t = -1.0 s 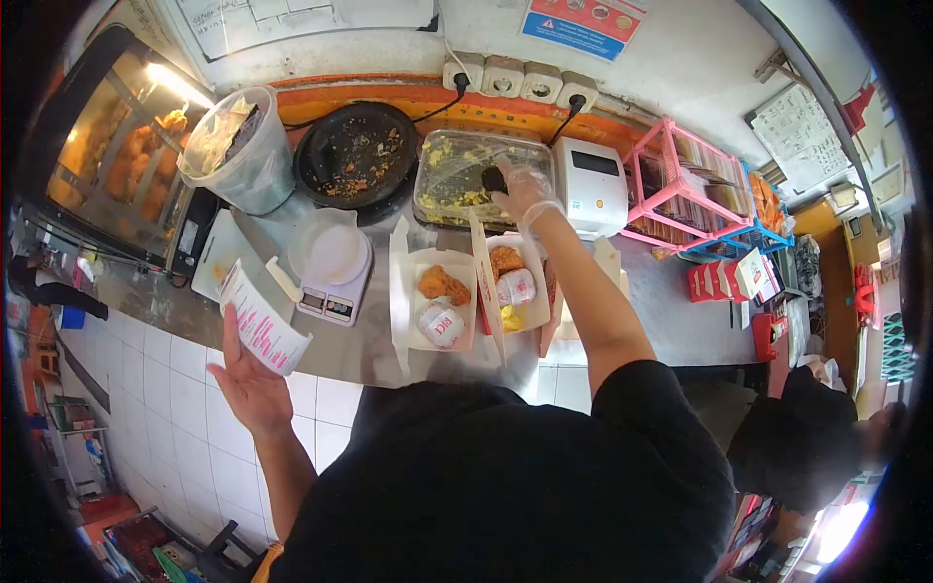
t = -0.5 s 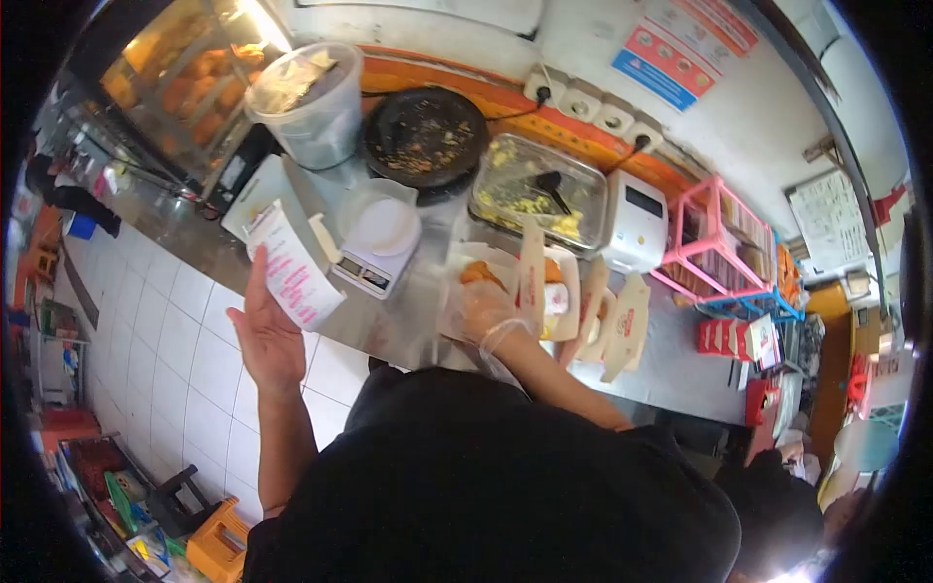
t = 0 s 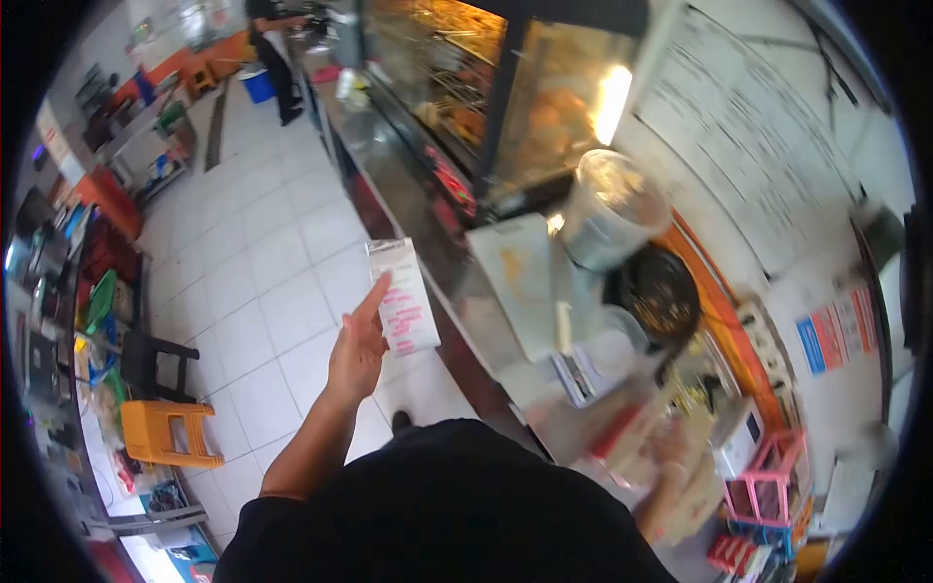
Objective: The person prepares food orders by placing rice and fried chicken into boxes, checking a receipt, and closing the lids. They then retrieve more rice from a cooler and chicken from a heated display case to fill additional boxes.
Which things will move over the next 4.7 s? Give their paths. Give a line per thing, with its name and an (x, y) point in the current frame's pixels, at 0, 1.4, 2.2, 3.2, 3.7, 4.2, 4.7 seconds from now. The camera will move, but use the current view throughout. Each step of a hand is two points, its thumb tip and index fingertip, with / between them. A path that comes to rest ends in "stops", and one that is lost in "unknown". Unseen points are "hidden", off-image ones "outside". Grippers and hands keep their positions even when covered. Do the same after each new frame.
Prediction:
paper receipt with pink writing: (402, 297) (299, 14) outside outside outside outside outside
rice ball in red-printed wrapper: hidden (322, 39) (312, 4) hidden hidden hidden hidden
gray cooler lid: hidden outside outside outside outside outside (377, 0)
left hand: (343, 310)/(389, 276) (307, 30)/(300, 18) outside outside outside outside (337, 1)/outside
right hand: (660, 423)/(673, 408) (322, 53)/(339, 45) (306, 18)/(324, 5) (378, 5)/(387, 2) (366, 21)/(375, 20) (351, 5)/(357, 1) (279, 44)/(290, 46)

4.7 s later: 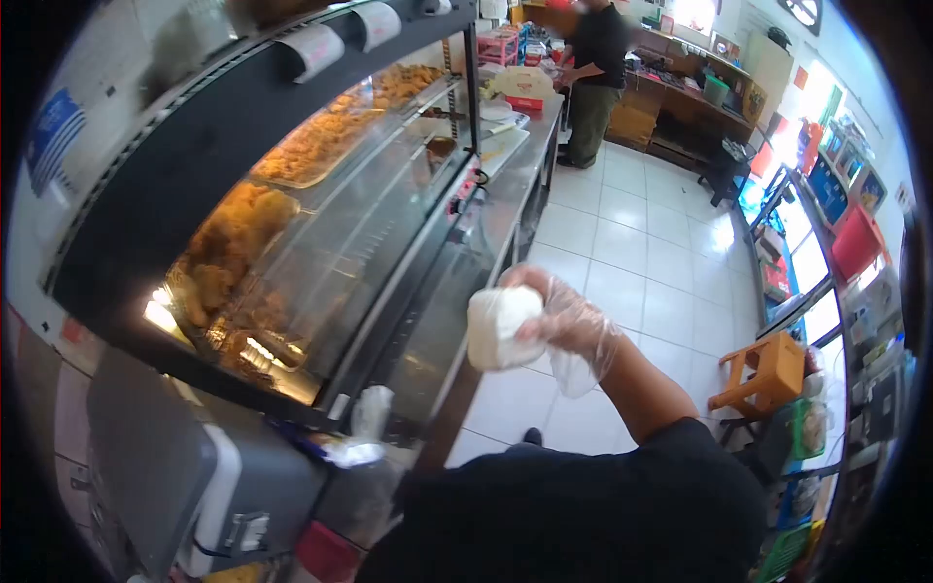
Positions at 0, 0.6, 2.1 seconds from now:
paper receipt with pink writing: (101, 347) (335, 258) (518, 46)
plain white rice ball: (504, 328) (617, 147) (536, 71)
right hand: (518, 337)/(506, 288) (627, 138)/(610, 143) (514, 56)/(507, 55)

